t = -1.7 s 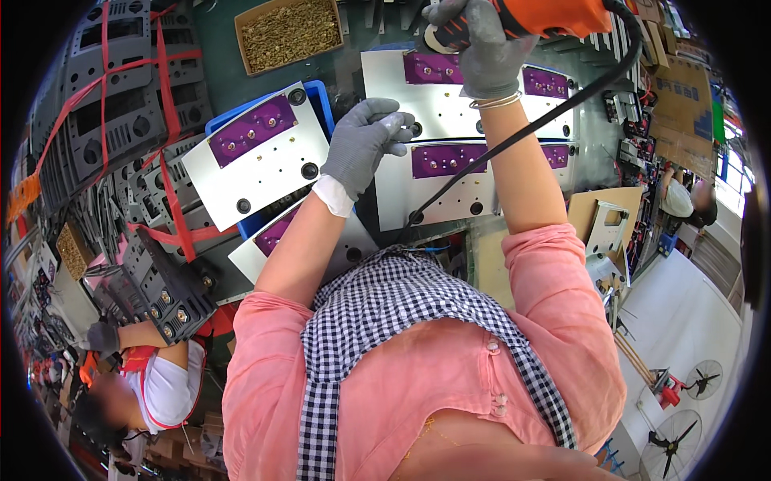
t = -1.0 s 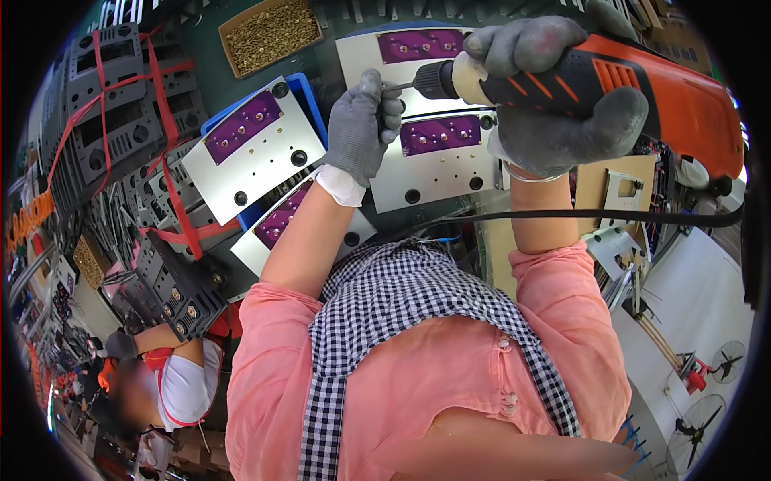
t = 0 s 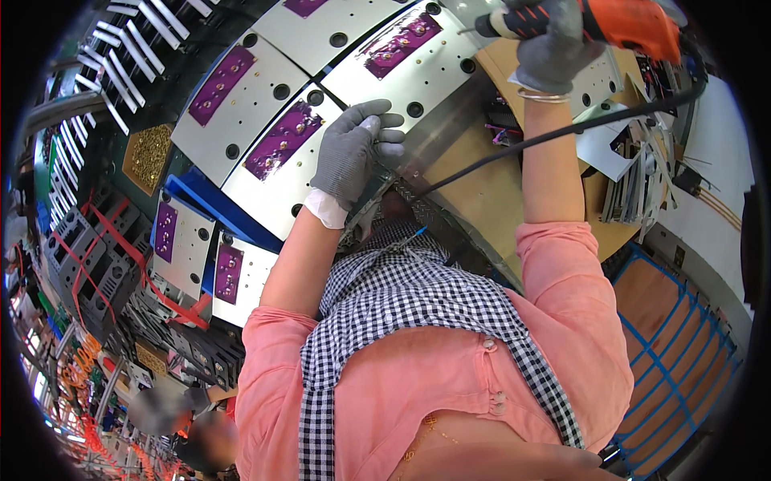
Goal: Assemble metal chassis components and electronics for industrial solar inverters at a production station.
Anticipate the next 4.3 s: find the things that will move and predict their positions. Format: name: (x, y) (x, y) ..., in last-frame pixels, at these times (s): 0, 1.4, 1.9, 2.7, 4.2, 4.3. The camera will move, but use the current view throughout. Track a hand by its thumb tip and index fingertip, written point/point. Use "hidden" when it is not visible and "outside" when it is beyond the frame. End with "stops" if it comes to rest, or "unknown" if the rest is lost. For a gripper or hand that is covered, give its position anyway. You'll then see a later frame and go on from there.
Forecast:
orange electric screwdriver: (584, 22) (539, 5) (539, 3) (539, 31) (446, 7) (446, 9)
left hand: (374, 119)/(388, 108) (366, 98)/(373, 100) (374, 97)/(380, 99) (344, 86)/(366, 101) (336, 112)/(345, 96) (336, 112)/(345, 96)
right hand: outside outside outside (553, 29)/outside (389, 16)/outside (392, 17)/outside

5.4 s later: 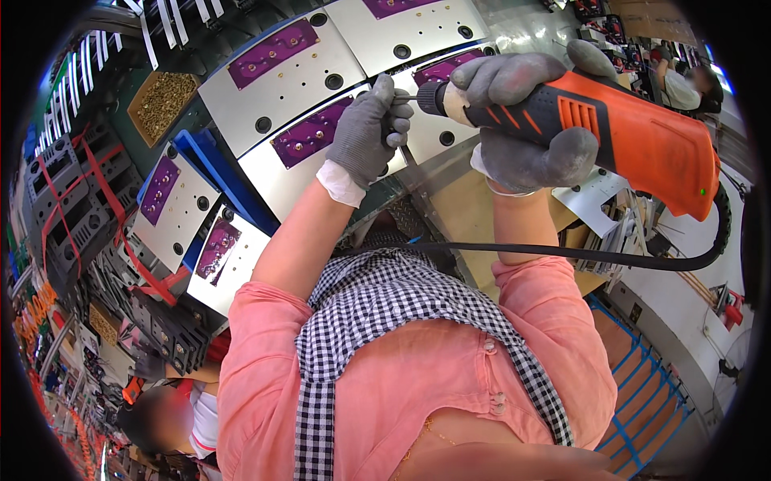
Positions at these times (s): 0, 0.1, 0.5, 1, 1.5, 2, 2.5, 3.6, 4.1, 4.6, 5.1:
orange electric screwdriver: (572, 120) (572, 128) (576, 128) (534, 62) (532, 56) (598, 124) (621, 123) outside outside outside hidden
left hand: (378, 75)/(403, 96) (382, 78)/(402, 97) (392, 85)/(415, 95) (400, 121)/(413, 112) (390, 120)/(398, 109) (354, 80)/(376, 104) (350, 74)/(378, 96) (394, 84)/(383, 77) (366, 47)/(377, 51) (353, 48)/(374, 52) (351, 47)/(377, 51)
right hand: (594, 164)/(585, 39) (593, 174)/(587, 45) (565, 138)/(554, 34) (502, 52)/(519, 16) (481, 48)/(508, 17) (632, 167)/(581, 22) (642, 161)/(568, 30) outside outside unknown

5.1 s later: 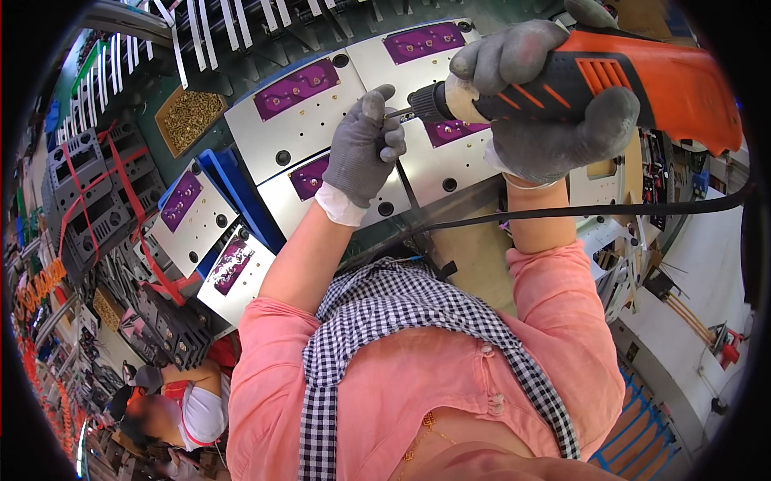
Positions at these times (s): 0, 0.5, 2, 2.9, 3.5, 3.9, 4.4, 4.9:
orange electric screwdriver: (584, 82) outside outside (208, 157) stops
metal plate with purple circuit board: (193, 218) (193, 218) (193, 218) (196, 259) (222, 271) (242, 270) (272, 288) (327, 318)
metal plate with purple circuit board: (240, 274) (240, 274) (240, 274) (163, 304) hidden hidden hidden hidden
metal plate with purple circuit board: (308, 196) (308, 196) (308, 196) (308, 196) (308, 196) (358, 160) (384, 218) (507, 366)
left hand: (367, 92)/(388, 91) (342, 108)/(370, 116) (264, 278)/(262, 262) (152, 307)/(156, 294) (197, 293)/(210, 268) (208, 291)/(224, 266) (237, 293)/(261, 268) (309, 325)/(322, 303)
right hand: (647, 137)/(545, 49) outside (374, 9)/outside (204, 252)/(191, 227) (382, 248)/(411, 238) (368, 175)/(373, 167) (399, 234)/(420, 212) (514, 358)/(523, 351)

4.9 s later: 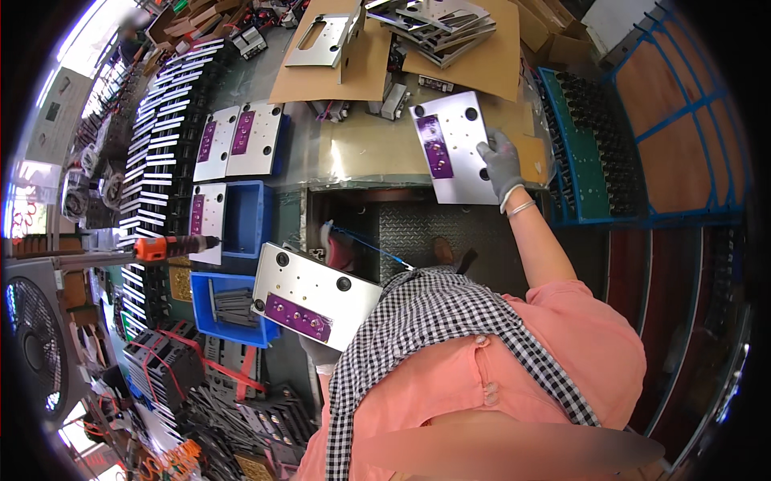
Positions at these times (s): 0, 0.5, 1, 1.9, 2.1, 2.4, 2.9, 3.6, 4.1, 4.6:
metal plate with purple circuit board: (316, 298) (427, 177) (459, 128) hidden hidden hidden hidden hidden hidden hidden
metal plate with purple circuit board: hidden (455, 218) (496, 166) hidden hidden hidden hidden hidden hidden hidden
metal plate with purple circuit board: (207, 222) (207, 222) (207, 222) (203, 215) (197, 216) (177, 230) (206, 216) (451, 137) (417, 145) (340, 149)
metal plate with purple circuit board: (455, 149) (548, 135) (532, 133) (445, 113) (445, 113) (445, 113) (445, 113) hidden hidden hidden
metal plate with purple circuit board: (254, 139) (254, 139) (254, 139) (254, 139) (254, 139) (253, 147) (233, 172) (502, 136) (514, 109) (494, 122)
left hand: (307, 313)/(310, 295) (401, 180)/(410, 172) (433, 121)/(435, 137) (237, 217)/(213, 195) (209, 219)/(205, 203) (164, 245)/(159, 244) (201, 231)/(196, 229) (438, 132)/(452, 142) (394, 145)/(383, 134) (315, 151)/(312, 141)
right hand: (479, 144)/(478, 131) (560, 137)/(560, 124) (547, 150)/(547, 145) (350, 137)/(342, 132) (283, 137)/(290, 142) (273, 147)/(279, 144) (273, 163)/(262, 162) (519, 136)/(515, 124) (540, 121)/(527, 115) (486, 145)/(486, 134)

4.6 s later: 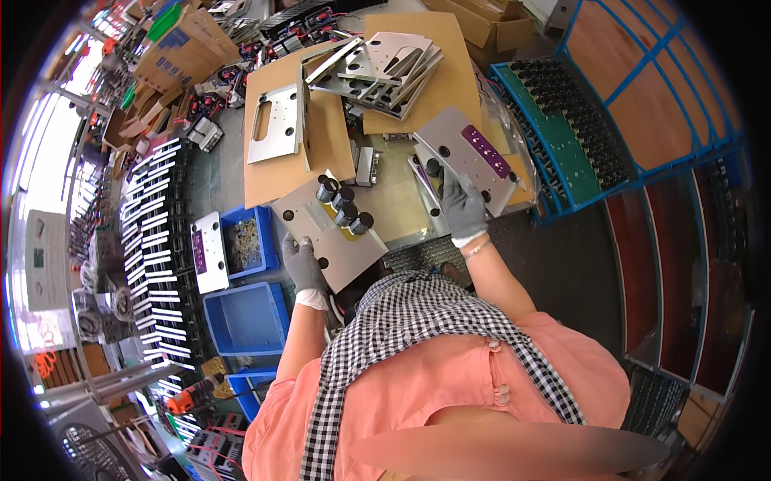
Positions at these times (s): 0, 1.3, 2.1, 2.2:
metal plate with purple circuit board: (328, 231) (264, 265) (529, 336) (536, 339)
metal plate with purple circuit board: (210, 253) (198, 239) (490, 257) (493, 258)
metal plate with purple circuit board: (467, 160) (447, 157) stops
left hand: (305, 238)/(299, 226) (206, 261)/(194, 241) (439, 225)/(451, 219) (445, 227)/(458, 219)
right hand: (466, 178)/(462, 165) (359, 212)/(352, 208) (472, 214)/(447, 213) (477, 213)/(451, 213)

